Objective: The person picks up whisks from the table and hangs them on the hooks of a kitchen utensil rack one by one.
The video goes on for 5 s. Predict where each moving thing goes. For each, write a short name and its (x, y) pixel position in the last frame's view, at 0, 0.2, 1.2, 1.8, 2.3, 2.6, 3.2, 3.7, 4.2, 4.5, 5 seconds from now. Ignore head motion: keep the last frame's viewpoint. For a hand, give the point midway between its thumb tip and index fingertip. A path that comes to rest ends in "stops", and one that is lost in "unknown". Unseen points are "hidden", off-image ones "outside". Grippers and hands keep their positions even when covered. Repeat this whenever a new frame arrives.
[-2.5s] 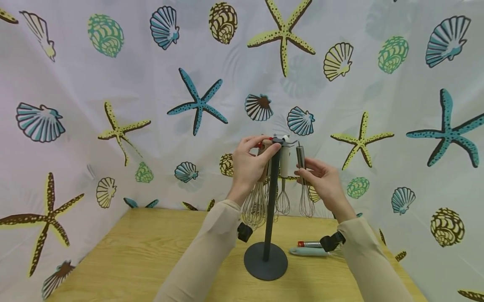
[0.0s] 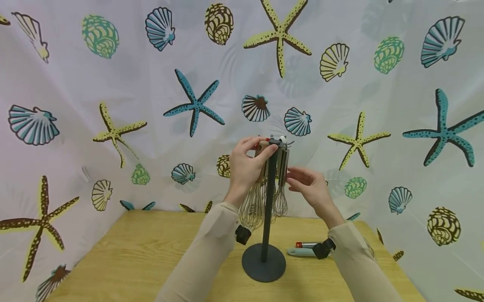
whisk with light blue handle: (310, 253) (310, 253) (310, 253) (310, 253) (310, 253) (310, 253) (310, 253) (310, 253) (320, 251) (322, 253) (321, 258)
right hand: (271, 172) (271, 175) (274, 191) (282, 202) (284, 215) (284, 223) (286, 232) (287, 236) (288, 241) (287, 242) (287, 246)

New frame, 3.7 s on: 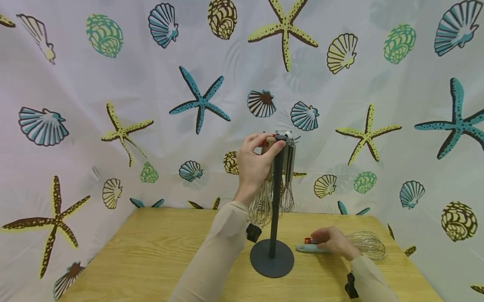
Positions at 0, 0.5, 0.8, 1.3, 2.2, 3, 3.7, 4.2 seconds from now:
whisk with light blue handle: (330, 249) (332, 251) (334, 253) (334, 257) (335, 254) (329, 236) (328, 228) (327, 219)
right hand: (294, 232) (295, 237) (295, 238) (295, 242) (294, 233) (296, 209) (296, 196) (292, 187)

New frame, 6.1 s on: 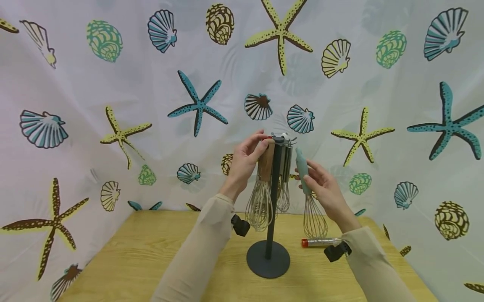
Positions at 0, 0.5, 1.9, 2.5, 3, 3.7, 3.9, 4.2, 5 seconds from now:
whisk with light blue handle: (308, 191) (309, 186) (293, 188) (288, 187) stops
right hand: (285, 165) (286, 159) (274, 161) (272, 166) (275, 170) (278, 185) (278, 189) (280, 194) (289, 212)

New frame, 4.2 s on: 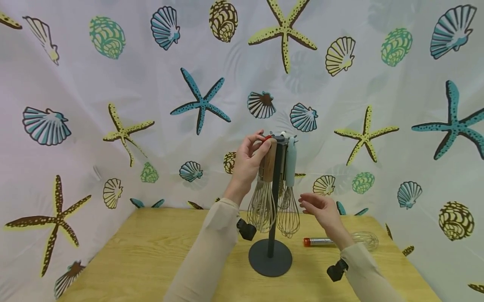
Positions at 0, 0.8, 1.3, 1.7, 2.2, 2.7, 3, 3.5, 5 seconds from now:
steel whisk with red cap: (336, 242) (336, 242) (336, 242) (336, 242) (339, 242) (341, 248) (343, 251) (344, 246) (310, 229)
right hand: (283, 193) (291, 211) (297, 225) (296, 228) (301, 233) (301, 237) (301, 239) (301, 233) (291, 199)

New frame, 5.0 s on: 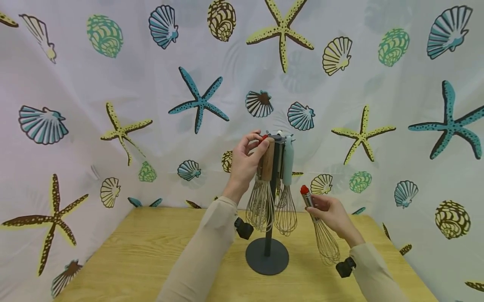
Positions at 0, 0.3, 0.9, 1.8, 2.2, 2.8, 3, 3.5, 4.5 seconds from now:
steel whisk with red cap: (317, 221) (314, 212) (311, 203) (302, 195) (298, 192) (294, 189) (293, 189) (291, 188) (283, 188)
right hand: (289, 196) (288, 187) (286, 176) (279, 166) (276, 163) (272, 161) (271, 161) (269, 161) (264, 164)

